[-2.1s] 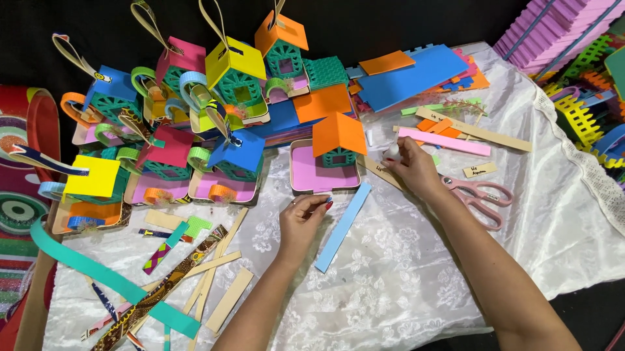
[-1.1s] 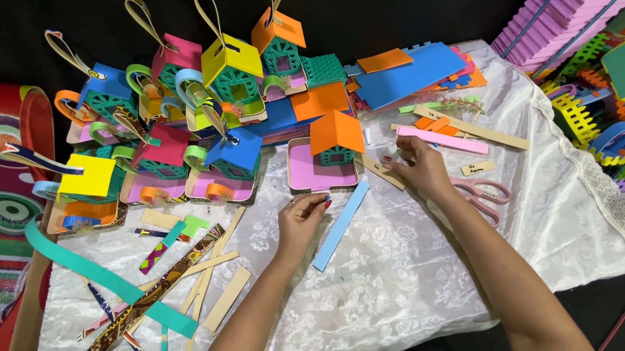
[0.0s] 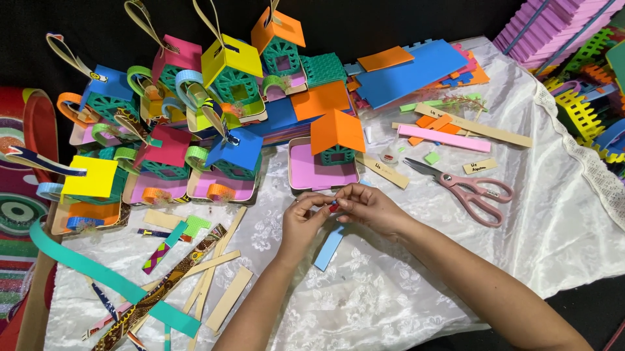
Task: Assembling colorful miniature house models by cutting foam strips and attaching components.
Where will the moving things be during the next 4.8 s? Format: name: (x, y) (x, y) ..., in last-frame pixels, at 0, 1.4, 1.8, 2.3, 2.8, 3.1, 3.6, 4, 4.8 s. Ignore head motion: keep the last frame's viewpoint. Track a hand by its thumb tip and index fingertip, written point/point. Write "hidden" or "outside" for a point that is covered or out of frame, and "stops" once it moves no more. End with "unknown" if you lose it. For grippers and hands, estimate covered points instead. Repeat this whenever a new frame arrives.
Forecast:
light blue foam strip: (340, 228) (334, 209) (334, 203) stops
left hand: (334, 207)/(333, 200) (332, 222)/(333, 211) (327, 219)/(332, 205) stops
right hand: (339, 202)/(335, 200) (356, 191)/(355, 186) (349, 198)/(349, 192) (344, 210)/(342, 203) (341, 213)/(339, 208) (340, 213)/(338, 208) (339, 213)/(337, 209) stops

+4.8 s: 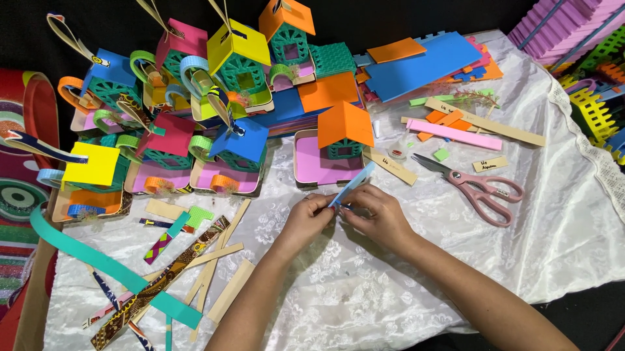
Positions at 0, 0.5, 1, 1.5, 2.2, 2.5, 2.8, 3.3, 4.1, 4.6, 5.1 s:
light blue foam strip: (338, 199) (340, 214) (341, 218) (343, 216) (344, 213) (343, 213) (344, 211) (345, 211) (344, 207) (342, 214) (341, 216)
left hand: (333, 212)/(339, 195) (332, 220)/(341, 206) (336, 223)/(345, 212) (338, 222)/(348, 210) (340, 222)/(348, 209) (339, 221)/(347, 205) (338, 218)/(345, 203) (339, 218)/(346, 203) (334, 216)/(342, 201) (338, 219)/(346, 204) (338, 220)/(345, 206)
right hand: (341, 209)/(340, 201) (348, 211)/(339, 204) (346, 218)/(342, 211) (349, 212)/(347, 214) (348, 214)/(347, 216) (350, 212)/(347, 213) (349, 213)/(347, 214) (349, 212)/(347, 214) (356, 204)/(350, 200) (348, 213)/(345, 207) (347, 215)/(346, 209)

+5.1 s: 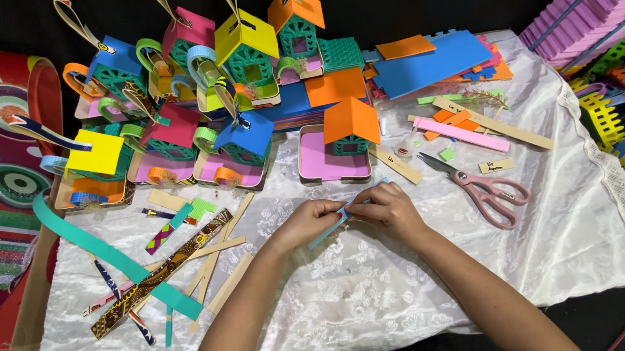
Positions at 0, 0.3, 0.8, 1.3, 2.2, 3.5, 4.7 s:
light blue foam strip: (344, 214) (346, 211) (349, 176) (345, 171) (336, 172) (327, 166) (359, 137)
left hand: (341, 218)/(348, 204) (339, 220)/(349, 203) (327, 197)/(328, 173) (336, 192)/(332, 168) (326, 190)/(322, 170) (324, 180)/(318, 158) (315, 191)/(315, 181)
right hand: (351, 213)/(349, 207) (352, 213)/(348, 199) (373, 181)/(367, 174) (359, 187)/(359, 163) (348, 185)/(346, 167) (336, 184)/(337, 167) (357, 168)/(356, 151)

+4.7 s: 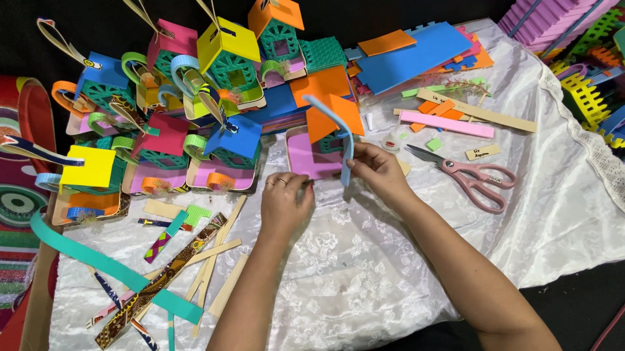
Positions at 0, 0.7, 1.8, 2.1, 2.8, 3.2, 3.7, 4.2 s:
light blue foam strip: (346, 132) (316, 177) (278, 133) (290, 134) (290, 133) (291, 137) stops
left hand: (308, 189)/(307, 179) (317, 181)/(317, 174) (283, 158)/(277, 145) (292, 155)/(285, 149) (287, 157)/(279, 148) (288, 156)/(281, 149) (296, 159)/(288, 152) (297, 155)/(289, 147)
right hand: (346, 163)/(344, 146) (335, 197)/(327, 193) (299, 145)/(289, 130) (311, 135)/(299, 124) (306, 137)/(303, 134) (305, 141)/(297, 128) (306, 136)/(306, 132) (309, 134)/(308, 129)

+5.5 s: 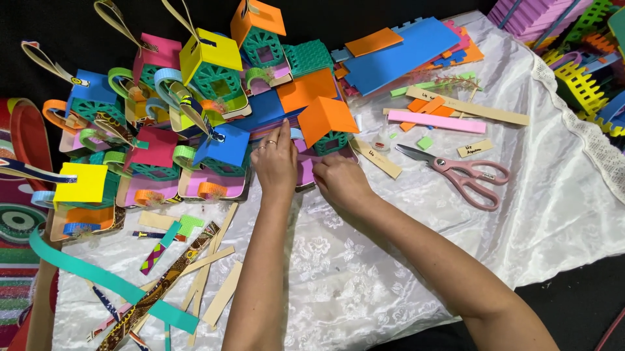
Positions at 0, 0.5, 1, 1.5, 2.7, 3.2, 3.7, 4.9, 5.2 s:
light blue foam strip: (296, 133) (292, 133) (289, 134) (286, 135) (285, 129) (281, 129) (287, 134) (295, 133) (281, 124)
left hand: (289, 144)/(285, 121) (291, 143)/(282, 124) (289, 153)/(273, 127) (283, 167)/(270, 135) (281, 151)/(274, 124) (273, 151)/(270, 139) (283, 151)/(280, 141) (294, 148)/(291, 117) (278, 137)/(273, 119)
right hand: (316, 180)/(316, 173) (316, 180)/(316, 174) (316, 180)/(315, 172) (334, 175)/(333, 167) (294, 162)/(295, 126) (298, 135)/(286, 119) (306, 139)/(296, 130) (312, 169)/(310, 160) (313, 170)/(313, 164)

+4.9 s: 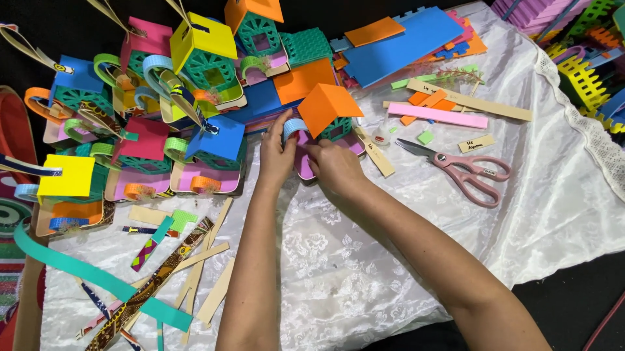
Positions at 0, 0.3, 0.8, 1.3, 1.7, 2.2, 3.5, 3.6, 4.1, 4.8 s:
light blue foam strip: (293, 126) (280, 116) (284, 126) (276, 124) (286, 127) stops
left hand: (292, 141)/(289, 109) (276, 130)/(271, 111) (310, 164)/(295, 150) (270, 150)/(266, 129) (289, 146)/(287, 130) (288, 147)/(285, 131) (289, 148)/(281, 114) (289, 147)/(281, 115) (290, 148)/(282, 120) (289, 146)/(283, 120)
right hand: (311, 163)/(309, 154) (312, 165)/(312, 158) (289, 147)/(294, 124) (280, 136)/(276, 116) (297, 134)/(290, 122) (306, 120)/(300, 120) (309, 123)/(301, 124) (310, 122)/(302, 123) (311, 124)/(297, 118) (312, 120)/(296, 115)

